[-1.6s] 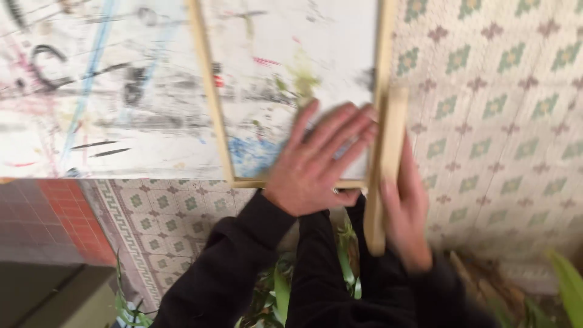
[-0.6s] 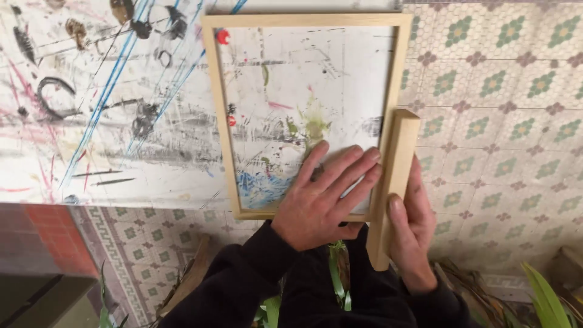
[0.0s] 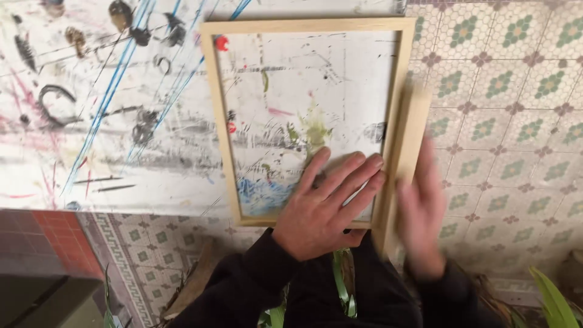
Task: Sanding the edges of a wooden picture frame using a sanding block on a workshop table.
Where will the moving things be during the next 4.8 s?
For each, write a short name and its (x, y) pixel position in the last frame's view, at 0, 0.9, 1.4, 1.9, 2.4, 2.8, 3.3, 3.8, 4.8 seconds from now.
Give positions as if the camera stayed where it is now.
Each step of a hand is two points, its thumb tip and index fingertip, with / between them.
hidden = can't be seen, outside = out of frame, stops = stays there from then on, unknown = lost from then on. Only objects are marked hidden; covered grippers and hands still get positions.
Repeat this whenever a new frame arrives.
light wooden picture frame: (308, 124) (303, 117) (304, 117) (309, 121) (303, 124) (301, 117) (297, 115) (301, 122) (284, 120)
long tan sanding block: (403, 171) (390, 200) (397, 164) (405, 125) (402, 110) (397, 150) (382, 162) (388, 166) (438, 214)
left hand: (370, 242)/(379, 171) (364, 240)/(370, 172) (360, 239)/(368, 173) (360, 236)/(372, 175) (354, 236)/(370, 174) (363, 235)/(370, 170) (357, 232)/(365, 169) (357, 237)/(364, 175) (358, 239)/(365, 169)
right hand: (403, 176)/(429, 135) (381, 199)/(409, 165) (395, 168)/(420, 127) (403, 132)/(436, 86) (400, 112)/(428, 70) (397, 159)/(426, 119) (372, 174)/(396, 141) (381, 177)/(404, 145) (436, 207)/(458, 182)

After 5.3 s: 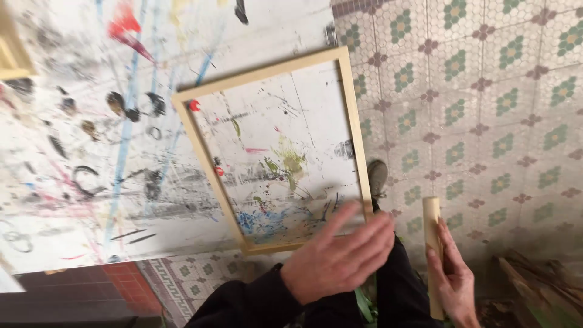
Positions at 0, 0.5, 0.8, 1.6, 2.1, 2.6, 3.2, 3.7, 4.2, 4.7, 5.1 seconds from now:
light wooden picture frame: (284, 152) (284, 152) (284, 152) (381, 326) (277, 210) (284, 182) (284, 165) (281, 164) (274, 158) (274, 158) (282, 147)
long tan sanding block: (435, 258) (453, 266) (452, 269) (460, 280) (472, 261) (409, 281) (411, 276) (400, 287) (402, 276) (387, 213) (387, 184)
left hand: (373, 246)/(382, 225) (338, 132)/(352, 96) (318, 50)/outside (439, 298)/(471, 267) (183, 207)/(171, 194) (188, 194)/(177, 186) (190, 186)/(178, 176) (190, 182)/(176, 171) (369, 245)/(369, 201) (371, 238)/(366, 194) (373, 236)/(363, 190)
right hand: (432, 254)/(442, 226) (449, 260)/(462, 234) (450, 260)/(464, 233) (455, 270)/(470, 243) (480, 264)/(473, 222) (424, 300)/(398, 243) (425, 295)/(403, 247) (415, 303)/(392, 257) (424, 295)/(393, 247) (389, 217)/(399, 179) (386, 205)/(404, 159)

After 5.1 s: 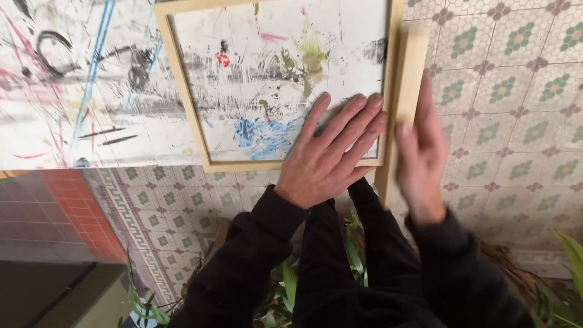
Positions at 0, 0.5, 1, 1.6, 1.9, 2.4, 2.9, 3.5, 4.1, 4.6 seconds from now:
long tan sanding block: (403, 114) (397, 138) (396, 163) (417, 27) (412, 24) (414, 14) (408, 83) (414, 128) outside (405, 117)
left hand: (378, 172)/(380, 114) (376, 173)/(380, 116) (379, 175)/(379, 117) (373, 175)/(381, 116) (375, 172)/(384, 116) (375, 168)/(385, 114) (380, 168)/(382, 118) (378, 162)/(377, 111) (372, 164)/(380, 106) (379, 160)/(383, 104)
right hand: (400, 134)/(423, 90) (399, 138)/(424, 95) (397, 148)/(418, 107) (415, 44)/outside (415, 55)/(440, 6) (415, 30)/outside (414, 83)/(432, 29) (408, 114)/(424, 63) (412, 14)/outside (407, 103)/(435, 52)

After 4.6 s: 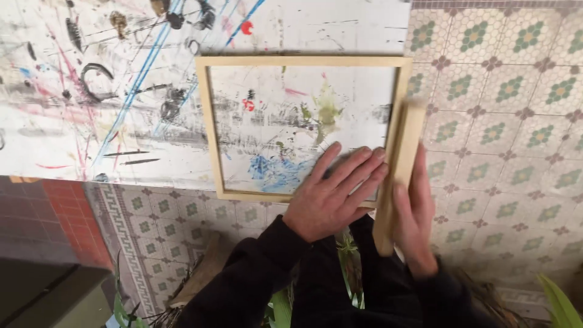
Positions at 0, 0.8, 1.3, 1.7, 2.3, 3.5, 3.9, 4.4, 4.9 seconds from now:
long tan sanding block: (399, 178) (392, 199) (399, 201) (403, 184) (428, 91) (410, 110) (396, 132) (409, 77) (452, 223)
left hand: (374, 210)/(381, 166) (369, 211)/(377, 164) (377, 210)/(384, 166) (375, 212)/(386, 168) (371, 218)/(386, 171) (370, 208)/(378, 165) (370, 212)/(375, 165) (362, 217)/(376, 168) (361, 212)/(373, 161)
right hand: (401, 167)/(428, 127) (395, 185)/(420, 150) (403, 185)/(426, 153) (406, 177)/(429, 141) (423, 106)/(455, 66) (406, 127)/(435, 92) (390, 156)/(410, 124) (422, 87)/(439, 71) (452, 219)/(473, 197)

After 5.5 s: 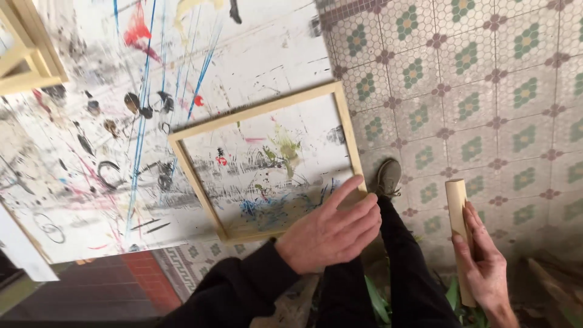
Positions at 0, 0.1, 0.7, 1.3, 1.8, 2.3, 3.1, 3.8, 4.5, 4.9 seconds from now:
light wooden picture frame: (275, 164) (275, 164) (275, 164) (273, 160) (265, 160) (265, 154) (263, 148) (265, 149) (256, 146) (257, 148)
long tan sanding block: (462, 241) (459, 241) (400, 199) (372, 186) (353, 159) (367, 211) (368, 214) (367, 246) (346, 129) (342, 110)
left hand: (359, 220)/(374, 206) (350, 194)/(367, 184) (368, 237)/(362, 193) (363, 221)/(355, 190) (359, 225)/(345, 186) (363, 219)/(342, 181) (365, 216)/(343, 183) (363, 222)/(344, 185) (356, 222)/(344, 184) (352, 221)/(343, 181)
right hand: (456, 236)/(466, 206) (456, 236)/(465, 207) (413, 202)/(404, 166) (381, 195)/(374, 159) (367, 203)/(376, 164) (367, 210)/(377, 170) (368, 211)/(391, 166) (368, 237)/(384, 197) (359, 157)/(369, 121) (358, 146)/(364, 117)

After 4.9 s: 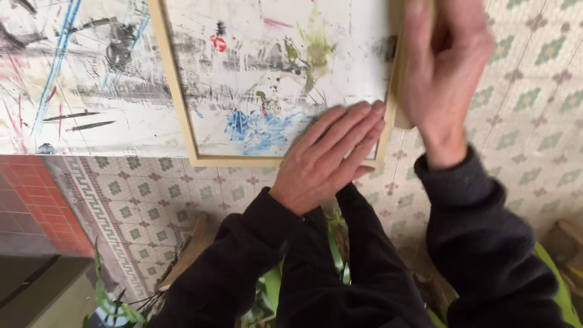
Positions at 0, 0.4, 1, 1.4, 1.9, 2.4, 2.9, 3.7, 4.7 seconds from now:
light wooden picture frame: (281, 62) (289, 88) (286, 85) (288, 71) (288, 71) (288, 71) (288, 71) (280, 69) (281, 68)
long tan sanding block: (410, 32) (425, 18) (429, 227) (423, 212) (432, 217) (431, 213) (418, 204) (396, 112) (398, 126)
left hand: (373, 169)/(381, 120) (369, 179)/(379, 129) (378, 167)/(379, 126) (366, 160)/(374, 143) (363, 150)/(392, 69) (342, 151)/(371, 135) (376, 163)/(398, 76) (372, 167)/(376, 121) (360, 151)/(370, 127)
right hand: (411, 82)/(437, 45) (433, 19)/(439, 1) (427, 218)/(439, 195) (421, 210)/(433, 185) (429, 215)/(443, 193) (428, 212)/(441, 191) (416, 204)/(429, 178) (400, 131)/(415, 90) (397, 157)/(422, 121)

